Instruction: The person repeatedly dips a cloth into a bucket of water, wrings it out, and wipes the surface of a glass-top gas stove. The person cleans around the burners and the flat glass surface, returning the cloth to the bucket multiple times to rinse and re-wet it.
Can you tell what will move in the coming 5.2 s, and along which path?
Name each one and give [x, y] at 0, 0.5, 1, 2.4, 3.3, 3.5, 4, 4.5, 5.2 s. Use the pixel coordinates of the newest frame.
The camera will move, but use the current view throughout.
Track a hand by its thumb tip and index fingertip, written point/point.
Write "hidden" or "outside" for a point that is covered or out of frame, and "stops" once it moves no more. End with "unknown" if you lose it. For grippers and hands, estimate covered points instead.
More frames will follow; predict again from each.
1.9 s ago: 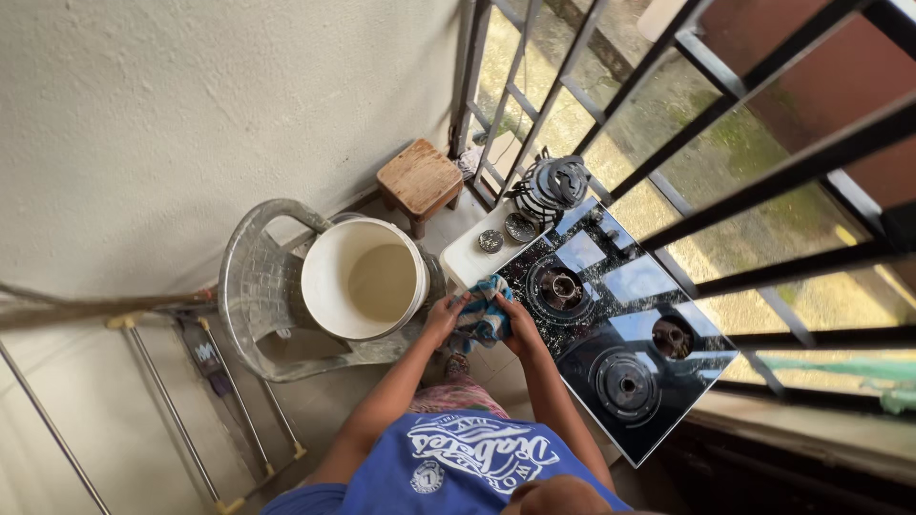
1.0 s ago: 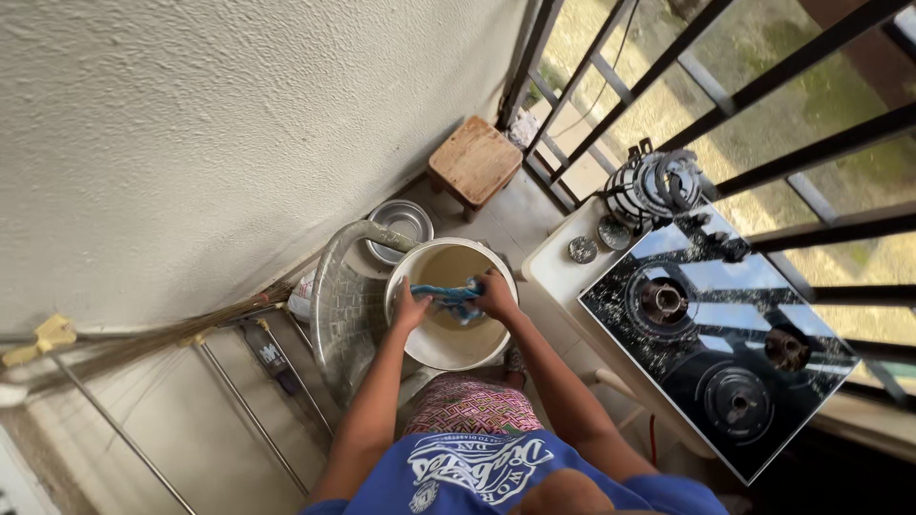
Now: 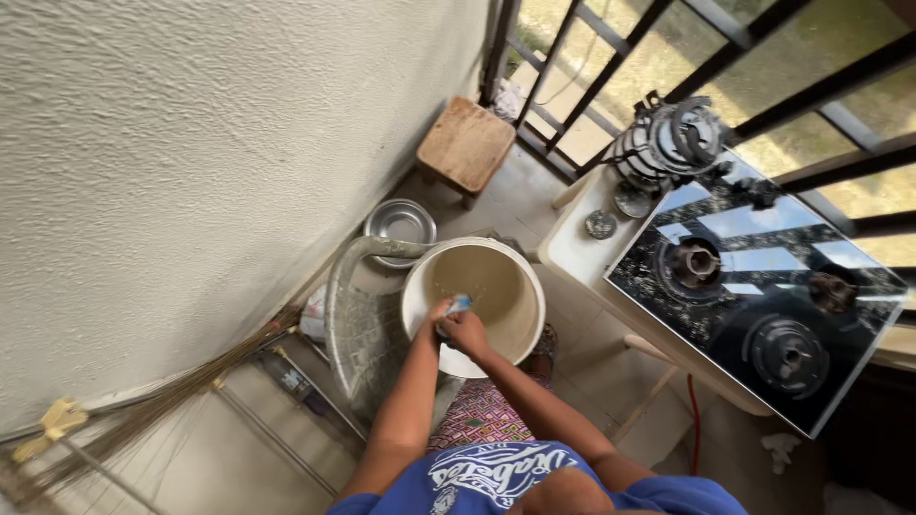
blue and white striped cloth: [455, 310] [471, 322] [457, 325] [479, 311] [479, 298] [478, 300] [468, 298] stops
left hand: [451, 279]/[464, 294] [470, 294]/[472, 300] [455, 292]/[466, 304] [503, 305]/[501, 311] [462, 300]/[480, 297] [473, 305]/[483, 305] [497, 316]/[493, 328] [500, 314]/[492, 306] [496, 324]/[481, 304]
right hand: [440, 314]/[445, 327] [452, 283]/[475, 296] [453, 334]/[452, 331] [458, 300]/[447, 296] [482, 284]/[469, 280] [467, 280]/[461, 276] [461, 298]/[455, 292] [460, 296]/[463, 296] [464, 284]/[468, 304]

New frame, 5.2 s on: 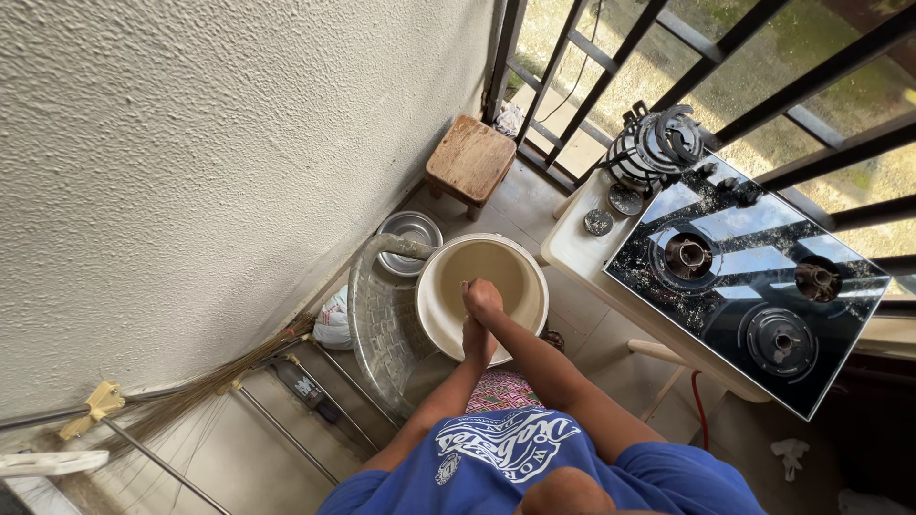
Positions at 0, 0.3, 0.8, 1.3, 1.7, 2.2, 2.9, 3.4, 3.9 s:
blue and white striped cloth: [468, 290] [484, 310] [532, 296] [723, 376] [733, 342] [807, 356] [832, 301] [840, 334] [834, 358]
left hand: [494, 317]/[479, 299] [498, 319]/[478, 309] [546, 323]/[520, 302] [651, 335]/[650, 329] [736, 346]/[743, 341] [772, 337]/[763, 324] [750, 283]/[746, 272] [793, 290]/[788, 286] [818, 341]/[827, 327]
right hand: [463, 280]/[467, 300] [475, 274]/[479, 284] [543, 305]/[539, 298] [812, 405]/[789, 381] [796, 393]/[782, 355] [874, 367]/[867, 341] [896, 345]/outside outside/[898, 312] [882, 364]/[886, 332]

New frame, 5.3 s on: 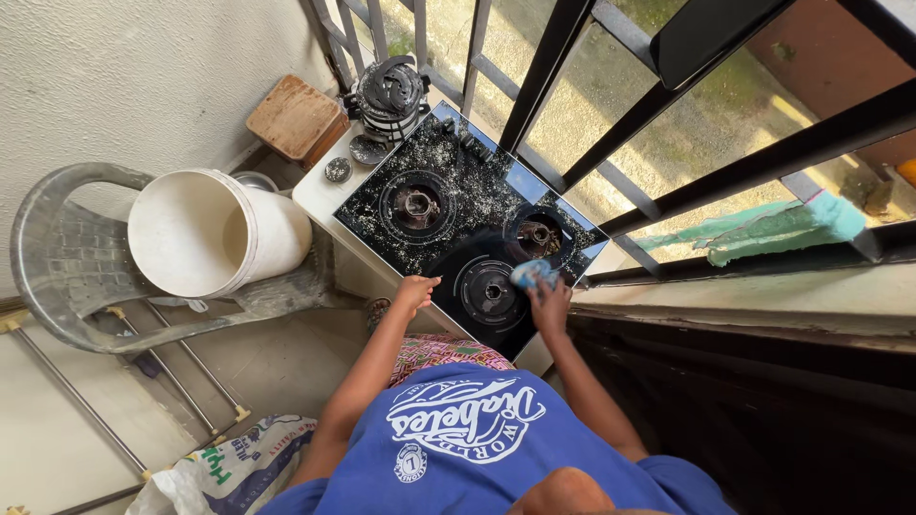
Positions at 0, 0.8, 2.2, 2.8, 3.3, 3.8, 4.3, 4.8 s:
blue and white striped cloth: [532, 275] [431, 284] [530, 270] [473, 345] [460, 262] [453, 301] [517, 354] [461, 275]
left hand: [443, 274]/[437, 283] [427, 286]/[432, 283] [448, 320]/[451, 299] [436, 327]/[446, 301] [414, 291]/[413, 282] [422, 303]/[418, 294] [436, 302]/[431, 293] [434, 306]/[430, 297]
right hand: [528, 287]/[534, 273] [442, 300]/[426, 294] [541, 285]/[527, 262] [488, 357]/[465, 341] [463, 266]/[472, 255] [462, 309]/[457, 293] [519, 348]/[515, 338] [467, 284]/[462, 272]

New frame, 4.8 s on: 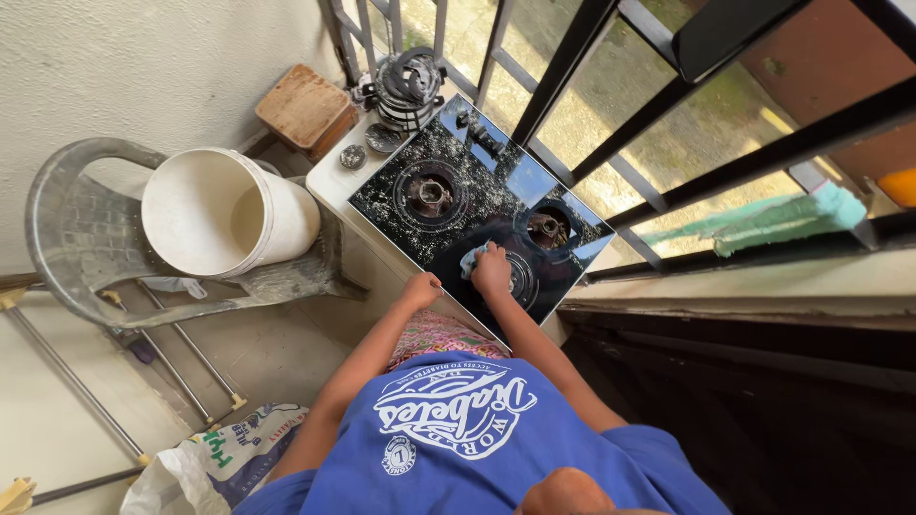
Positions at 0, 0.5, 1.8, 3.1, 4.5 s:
blue and white striped cloth: [472, 260] [508, 310] [467, 313] [482, 309] [450, 293]
left hand: [445, 291]/[441, 283] [464, 286]/[464, 277] [459, 306]/[464, 278] [447, 304]/[466, 279] [434, 285]/[428, 292]
right hand: [478, 269]/[474, 257] [505, 325]/[494, 314] [475, 321]/[470, 311] [483, 321]/[485, 313] [459, 305]/[438, 299]

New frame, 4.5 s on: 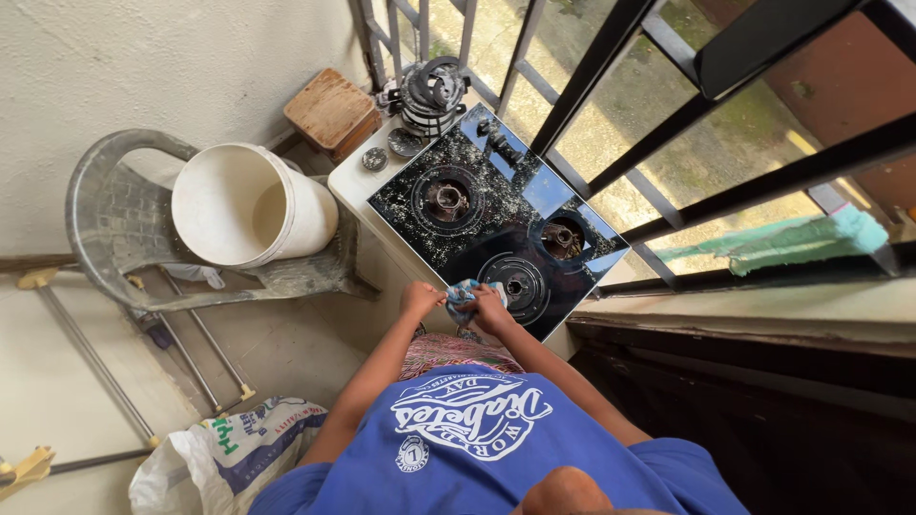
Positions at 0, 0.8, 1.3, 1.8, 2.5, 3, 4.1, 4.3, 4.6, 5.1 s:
blue and white striped cloth: [464, 302] [481, 294] [510, 295] [562, 270] [591, 258] [599, 270] [638, 226] [618, 218] [603, 212] [577, 204]
left hand: [448, 293]/[442, 299] [490, 275]/[483, 272] [510, 267]/[505, 272] [520, 288]/[505, 272] [496, 310]/[504, 258] stops
right hand: [472, 314]/[452, 307] [500, 282]/[502, 271] [511, 296]/[513, 275] [552, 292]/[551, 271] [588, 271]/[586, 259] [578, 282]/[580, 265] [644, 221]/[666, 216] [607, 229]/[618, 204] [593, 216]/[591, 205] [582, 211]/[568, 198]

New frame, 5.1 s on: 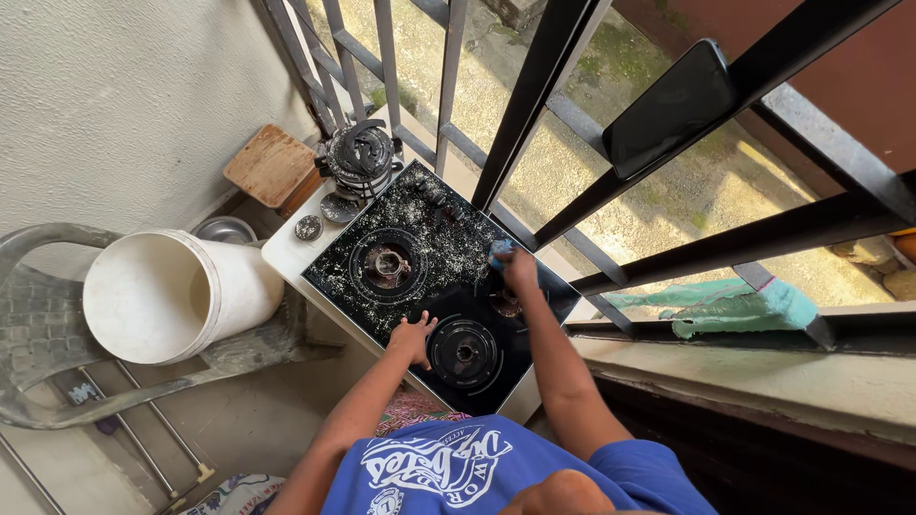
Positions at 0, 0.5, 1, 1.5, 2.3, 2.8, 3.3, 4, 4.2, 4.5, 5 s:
blue and white striped cloth: [501, 253] [547, 282] [517, 251] [482, 255] [488, 261] [478, 270] [489, 253] [477, 268] [478, 275] [473, 275] [465, 292]
right hand: [506, 260]/[492, 248] [564, 279]/[566, 255] [506, 254]/[513, 252] [485, 264]/[474, 254] [466, 289]/[470, 249] [464, 284]/[466, 259] [484, 252]/[499, 233] [464, 282]/[470, 251] [460, 302]/[466, 259] [459, 307]/[459, 271] [469, 304]/[458, 290]

